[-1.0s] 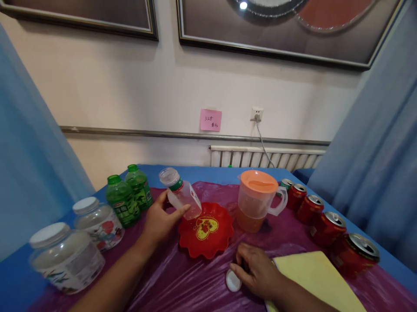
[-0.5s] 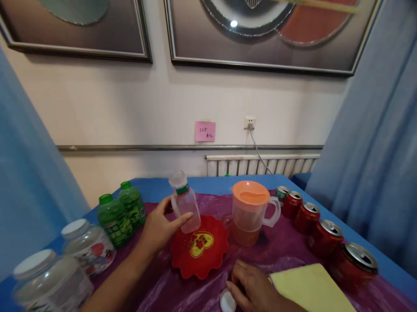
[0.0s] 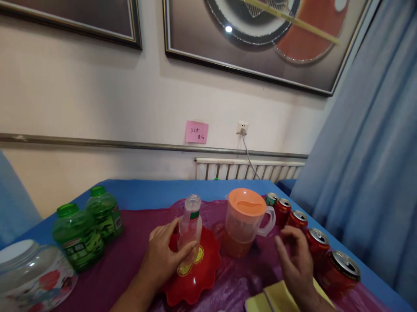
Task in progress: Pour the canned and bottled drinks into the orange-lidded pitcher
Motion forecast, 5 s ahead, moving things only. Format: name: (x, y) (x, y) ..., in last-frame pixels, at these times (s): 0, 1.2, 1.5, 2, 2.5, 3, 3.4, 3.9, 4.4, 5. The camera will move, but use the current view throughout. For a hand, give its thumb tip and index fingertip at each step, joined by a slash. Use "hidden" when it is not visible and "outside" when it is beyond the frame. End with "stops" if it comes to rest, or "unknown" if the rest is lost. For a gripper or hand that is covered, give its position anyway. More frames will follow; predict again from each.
small clear plastic bottle: (190, 228) (192, 240) (194, 242) (192, 244) (192, 243) (194, 243) stops
orange-lidded pitcher: (242, 223) (247, 218) (248, 217) (243, 211) stops
left hand: (193, 242)/(183, 221) (194, 256)/(186, 234) (194, 260)/(188, 236) (194, 261)/(189, 237) (194, 260)/(189, 242) (194, 262)/(190, 243) stops

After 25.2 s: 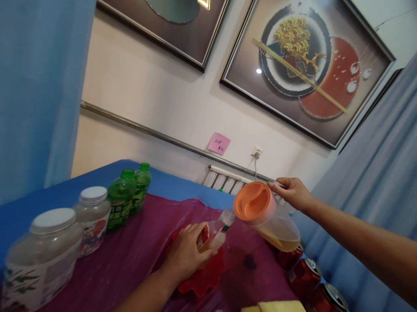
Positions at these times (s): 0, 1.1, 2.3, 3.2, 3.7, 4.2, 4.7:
orange-lidded pitcher: (267, 217) (267, 215) (265, 235) (275, 229) stops
white bottle cap: hidden hidden outside outside (250, 206) (248, 219) (251, 220)
left hand: (213, 251)/(211, 227) (213, 253)/(210, 227) (214, 239)/(207, 222) (215, 237)/(207, 222) (213, 245)/(207, 224) (214, 254)/(214, 228) (215, 256)/(218, 229)
right hand: (267, 184)/(284, 193) (265, 183)/(283, 191) (288, 224)/(285, 237) outside/(207, 303) (247, 209)/(248, 209) (240, 226)/(242, 216) (242, 228)/(242, 213)

